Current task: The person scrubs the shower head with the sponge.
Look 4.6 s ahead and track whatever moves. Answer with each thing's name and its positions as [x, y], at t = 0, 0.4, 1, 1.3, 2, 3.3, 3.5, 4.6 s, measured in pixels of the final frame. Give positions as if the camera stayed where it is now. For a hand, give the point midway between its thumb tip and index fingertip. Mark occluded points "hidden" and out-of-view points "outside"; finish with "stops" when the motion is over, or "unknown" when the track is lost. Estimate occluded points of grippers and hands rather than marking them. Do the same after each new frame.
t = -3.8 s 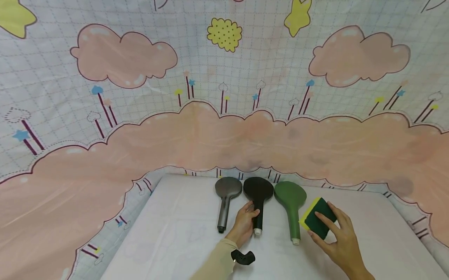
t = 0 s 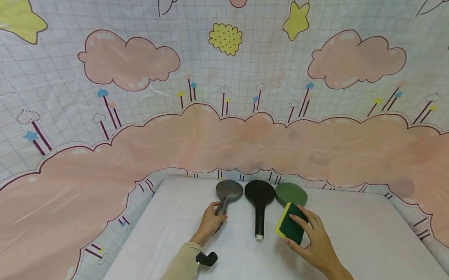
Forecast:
gray shower head: [227, 198] [226, 193] [233, 182] [242, 177] [249, 178] [264, 184] [263, 184] [269, 192]
yellow and green sponge: [292, 223] [292, 223] [285, 212] [278, 205] [269, 204] [279, 200] [275, 202] [296, 194]
left hand: [219, 209] [218, 207] [224, 199] [231, 197] [238, 201] [249, 213] [246, 215] [250, 219]
right hand: [282, 227] [282, 226] [276, 216] [270, 211] [260, 210] [270, 206] [267, 208] [288, 199]

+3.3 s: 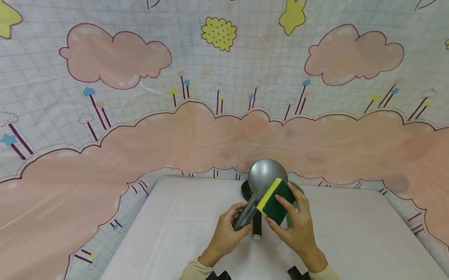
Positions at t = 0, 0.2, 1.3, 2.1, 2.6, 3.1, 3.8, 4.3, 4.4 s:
gray shower head: [260, 184] [259, 184] [265, 192] [266, 192] [272, 197] [267, 198] [274, 203] [271, 203] [268, 208]
yellow and green sponge: [276, 201] [272, 203] [293, 194] [291, 195] [301, 193] [286, 199] [298, 195] [291, 196] [289, 197]
left hand: [245, 214] [243, 216] [246, 220] [247, 222] [251, 225] [248, 224] [248, 228] stops
right hand: [267, 207] [264, 210] [285, 200] [284, 202] [293, 197] [279, 206] [291, 198] [284, 202] [282, 205]

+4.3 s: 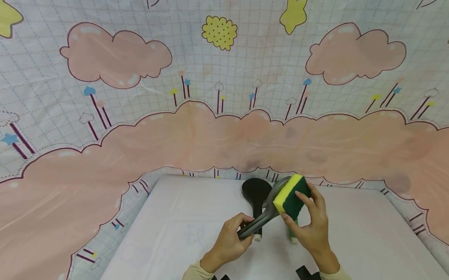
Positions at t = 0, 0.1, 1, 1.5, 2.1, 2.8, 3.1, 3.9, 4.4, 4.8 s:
gray shower head: [272, 203] [268, 208] [277, 206] [268, 207] [266, 192] [265, 191] [262, 186] stops
yellow and green sponge: [292, 196] [289, 197] [301, 194] [288, 197] [278, 204] [285, 199] [272, 204] [284, 200] [287, 199] [279, 202]
left hand: [248, 228] [247, 227] [247, 229] [246, 228] [248, 224] [248, 222] [247, 219] [244, 216] stops
right hand: [284, 202] [282, 204] [294, 197] [281, 205] [270, 211] [277, 205] [264, 212] [275, 206] [278, 204] [270, 209]

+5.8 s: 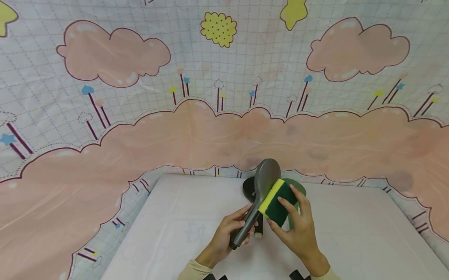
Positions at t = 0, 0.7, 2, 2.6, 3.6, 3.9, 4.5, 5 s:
yellow and green sponge: [278, 202] [273, 205] [273, 206] [286, 201] [276, 209] [275, 209] [287, 204] [285, 203]
left hand: [245, 213] [248, 214] [251, 220] [253, 222] [247, 217] [245, 216] [246, 219] [244, 220]
right hand: [269, 209] [265, 212] [264, 214] [278, 209] [269, 219] [268, 220] [280, 214] [279, 213]

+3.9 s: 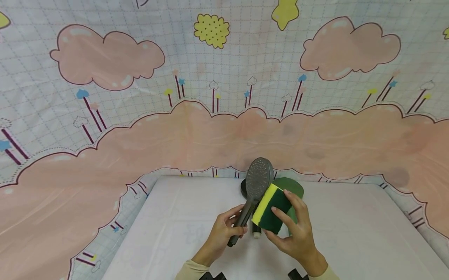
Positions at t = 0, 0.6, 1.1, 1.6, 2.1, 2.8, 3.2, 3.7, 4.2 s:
gray shower head: [257, 187] [260, 192] [258, 192] [256, 191] [255, 191] [256, 193] [257, 193] [260, 196] [262, 200]
yellow and green sponge: [272, 208] [283, 203] [281, 202] [279, 203] [284, 203] [290, 200] [291, 200] [294, 198] [294, 196]
right hand: [264, 219] [276, 213] [275, 212] [272, 212] [280, 209] [287, 201] [291, 198] [296, 195] [296, 193]

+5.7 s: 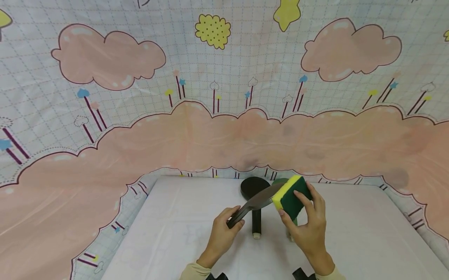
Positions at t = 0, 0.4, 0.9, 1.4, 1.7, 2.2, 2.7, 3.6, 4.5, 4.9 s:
yellow and green sponge: [292, 197] [290, 196] [286, 199] [285, 199] [283, 200] [274, 204] [275, 204] [280, 202] [271, 205] [269, 207]
left hand: [239, 213] [241, 216] [241, 213] [244, 215] [246, 216] stops
right hand: [282, 200] [281, 201] [276, 205] [276, 207] [273, 208] [265, 211] [265, 213] [269, 211] [262, 215] [261, 216]

